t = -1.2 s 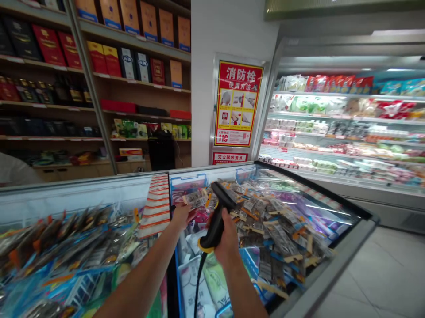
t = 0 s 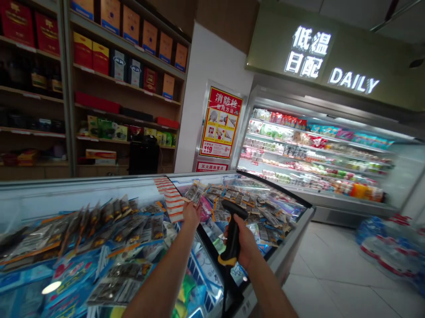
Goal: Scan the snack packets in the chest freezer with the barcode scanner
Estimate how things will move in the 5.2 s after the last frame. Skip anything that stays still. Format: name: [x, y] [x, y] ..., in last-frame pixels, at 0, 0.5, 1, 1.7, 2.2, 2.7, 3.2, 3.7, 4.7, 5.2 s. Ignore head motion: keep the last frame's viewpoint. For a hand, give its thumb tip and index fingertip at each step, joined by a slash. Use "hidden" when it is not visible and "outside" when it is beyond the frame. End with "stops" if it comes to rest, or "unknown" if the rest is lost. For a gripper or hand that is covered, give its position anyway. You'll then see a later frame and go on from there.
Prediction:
black and yellow barcode scanner: [232, 231] [236, 228] [238, 227] [235, 231] [231, 234] [237, 231] [249, 227] [246, 230] [249, 230] [256, 228]
clear snack packet with orange edges: [193, 193] [180, 201] [164, 211] [164, 211] [164, 211] hidden hidden hidden hidden hidden
clear snack packet with orange edges: hidden hidden hidden [200, 202] [198, 192] [173, 196] hidden hidden hidden hidden
clear snack packet with orange edges: hidden hidden hidden hidden hidden hidden hidden [211, 199] [166, 196] [176, 207]
right hand: [234, 214]/[229, 223] [239, 211]/[237, 222] [241, 214]/[238, 223] [240, 217]/[234, 222] [233, 219]/[226, 225] [240, 218]/[234, 223] [253, 218]/[247, 221] [250, 217]/[242, 220] [252, 219]/[246, 222] [260, 218]/[254, 220]

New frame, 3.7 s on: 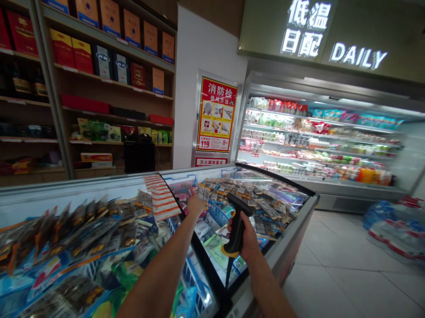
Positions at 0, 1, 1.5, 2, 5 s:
black and yellow barcode scanner: [237, 224] [240, 225] [249, 222] [245, 222] [244, 224]
clear snack packet with orange edges: [203, 193] [150, 193] [162, 205] [162, 205] hidden
left hand: [206, 202]/[203, 197] [149, 199]/[147, 192] [194, 194]/[191, 187] [216, 201]/[215, 198] [155, 206]/[151, 203]
right hand: [241, 211]/[233, 213] [244, 212]/[237, 216] [253, 210]/[246, 213] [249, 210]/[242, 213] [248, 213]/[240, 215]

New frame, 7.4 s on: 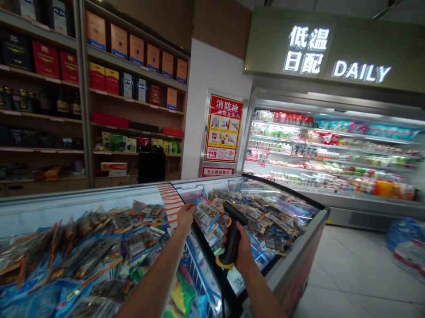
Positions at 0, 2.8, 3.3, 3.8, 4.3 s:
black and yellow barcode scanner: [232, 234] [246, 231] [232, 243] [233, 246] [239, 243]
clear snack packet with orange edges: hidden [220, 230] [207, 217] [206, 216] [150, 211]
left hand: [195, 208]/[195, 206] [222, 235]/[213, 225] [204, 214]/[204, 208] [200, 213]/[201, 206] [157, 214]/[155, 204]
right hand: [238, 220]/[230, 224] [248, 223]/[243, 227] [234, 230]/[228, 234] [234, 232]/[228, 234] [242, 232]/[235, 233]

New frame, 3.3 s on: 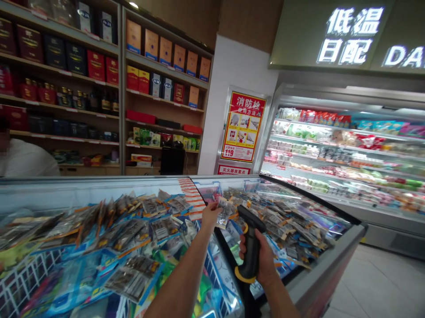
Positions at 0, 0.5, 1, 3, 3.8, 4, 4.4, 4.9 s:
black and yellow barcode scanner: [251, 242] [252, 245] [259, 243] [255, 237] [254, 234] [262, 238] [277, 242] [284, 254]
clear snack packet with orange edges: [224, 212] [223, 211] [173, 200] [172, 216] [172, 216] [172, 216] hidden hidden
clear snack packet with orange edges: hidden hidden hidden [231, 209] [225, 201] [211, 199] [183, 195] hidden
left hand: [221, 209]/[222, 203] [218, 208]/[218, 201] [178, 203]/[177, 194] [228, 210]/[228, 202] [220, 206]/[220, 195] [209, 202]/[207, 193] [183, 198]/[181, 190] [244, 222]/[237, 216]
right hand: [254, 229]/[247, 232] [254, 232]/[247, 232] [262, 232]/[254, 232] [257, 226]/[251, 227] [255, 223]/[250, 223] [264, 227]/[259, 228] [279, 234]/[273, 234] [288, 242]/[280, 242]

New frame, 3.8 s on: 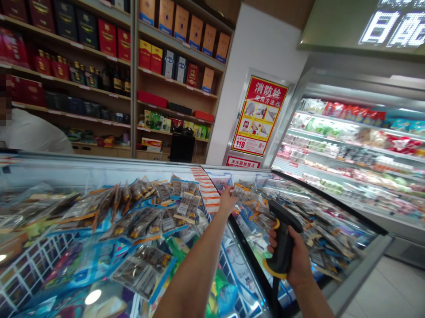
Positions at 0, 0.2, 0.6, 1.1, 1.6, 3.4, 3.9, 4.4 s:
black and yellow barcode scanner: [283, 238] [292, 244] [310, 251] [319, 265] [305, 258] [315, 251] [314, 248] [312, 248]
clear snack packet with orange edges: [242, 195] [227, 193] [199, 186] hidden hidden hidden hidden hidden
clear snack packet with orange edges: hidden hidden hidden hidden [238, 199] [195, 200] [208, 201] [208, 201]
left hand: [237, 200]/[236, 188] [225, 195]/[223, 185] [199, 188]/[196, 180] [263, 220]/[254, 213] [243, 207]/[242, 203] [206, 190]/[202, 190] [223, 201]/[224, 199] unknown
right hand: [285, 227]/[277, 225] [296, 232]/[287, 231] [314, 242]/[304, 241] [325, 253]/[312, 251] [311, 245]/[298, 242] [320, 239]/[310, 239] [318, 238]/[309, 238] [316, 235]/[306, 234]

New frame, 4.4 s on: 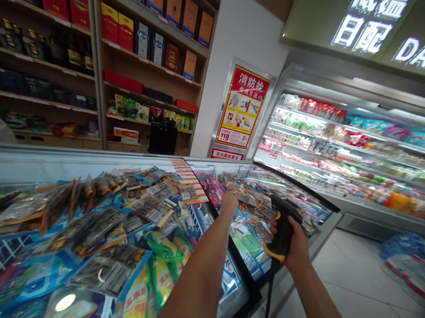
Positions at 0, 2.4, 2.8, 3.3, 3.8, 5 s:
black and yellow barcode scanner: [283, 228] [289, 230] [287, 229] [289, 229] [290, 228] [269, 229]
right hand: [286, 217]/[279, 217] [291, 218]/[285, 220] [289, 218]/[283, 220] [291, 218]/[286, 220] [292, 215]/[285, 216] [268, 211]/[263, 220]

